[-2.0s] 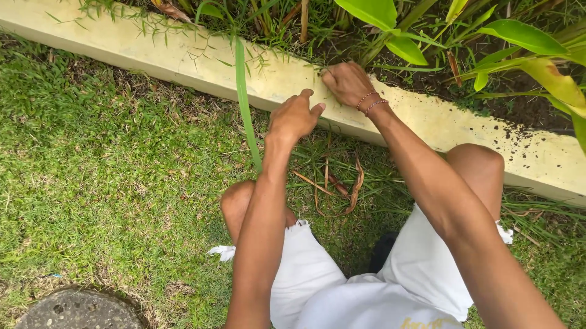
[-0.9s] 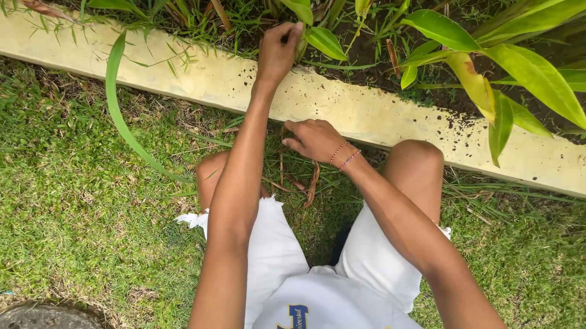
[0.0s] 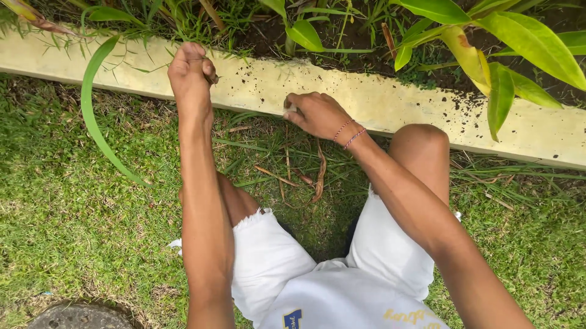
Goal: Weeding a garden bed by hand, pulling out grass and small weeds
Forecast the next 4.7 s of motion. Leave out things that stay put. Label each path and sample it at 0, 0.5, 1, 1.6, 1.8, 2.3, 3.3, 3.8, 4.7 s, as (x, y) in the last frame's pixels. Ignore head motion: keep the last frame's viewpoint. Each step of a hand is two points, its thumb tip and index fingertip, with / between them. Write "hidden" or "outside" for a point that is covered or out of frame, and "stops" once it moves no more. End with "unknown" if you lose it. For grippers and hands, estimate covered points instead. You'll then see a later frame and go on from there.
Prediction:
bunch of green grass weeds: hidden (288, 52) (285, 60) (284, 65) (284, 68) (282, 65) (293, 120) hidden hidden
left hand: (196, 44)/(210, 54) (292, 65)/(271, 33) (285, 62)/(288, 63) (284, 76)/(284, 77) (283, 76)/(280, 76) (287, 74)/(284, 74) (288, 131)/(288, 131) (301, 134)/(298, 133) (292, 96)/(292, 86)
right hand: (290, 115)/(293, 111) (303, 65)/(307, 58) (319, 52)/(316, 48) (298, 61)/(318, 62) (294, 57)/(317, 56) (317, 59)/(320, 60) (313, 148)/(318, 126) (342, 57)/(355, 64) (314, 108)/(318, 89)

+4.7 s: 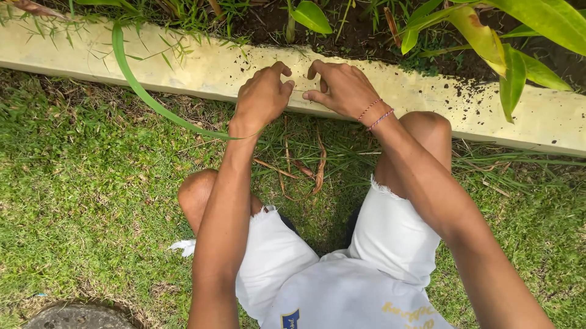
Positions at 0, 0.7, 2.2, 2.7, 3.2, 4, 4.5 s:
left hand: (286, 86)/(286, 77) (290, 88)/(284, 79) (318, 84)/(320, 73) (324, 85)/(325, 75) (324, 87)/(327, 76) (329, 89)/(333, 73) (324, 95)/(323, 80)
right hand: (310, 98)/(313, 79) (312, 55)/(323, 68) (405, 53)/(418, 53) (419, 66)/(426, 82) (388, 55)/(407, 69) (375, 125)/(381, 124) (412, 93)/(428, 102)

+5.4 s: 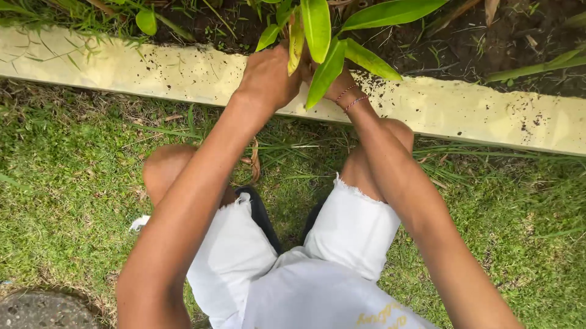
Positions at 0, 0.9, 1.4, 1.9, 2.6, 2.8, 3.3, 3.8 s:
broad-leaved plant with a yellowed leaf: (299, 23) outside outside outside outside stops
dry reddish-brown stalk: hidden (295, 63) (283, 134) (281, 137) (279, 142) stops
short tan dry stem piece: hidden hidden hidden hidden (270, 137) (266, 148) stops
left hand: (293, 65)/(289, 66) (270, 14)/outside (259, 7)/outside (263, 9)/outside (264, 8)/outside (263, 10)/outside stops
right hand: (301, 57)/(298, 51) (299, 79)/(299, 90) (282, 165)/(286, 165) (293, 22)/(294, 12) (286, 125)/(289, 117) (294, 69)/(307, 54) (311, 43)/(339, 35) (305, 89)/(312, 89)

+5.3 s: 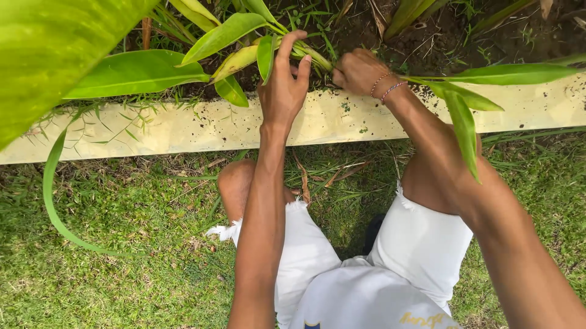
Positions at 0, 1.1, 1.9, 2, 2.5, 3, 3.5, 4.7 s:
broad-leaved plant with a yellowed leaf: (261, 44) (266, 42) (269, 42) (268, 42) (272, 39) (273, 40) (274, 39) (270, 45)
right hand: (345, 77)/(352, 87) (377, 50)/(381, 52) (381, 50)/(384, 51) (378, 59)/(390, 49) (385, 55)/(390, 58) (344, 14)/(348, 38) (348, 93)/(376, 74) (334, 159)/(338, 144)

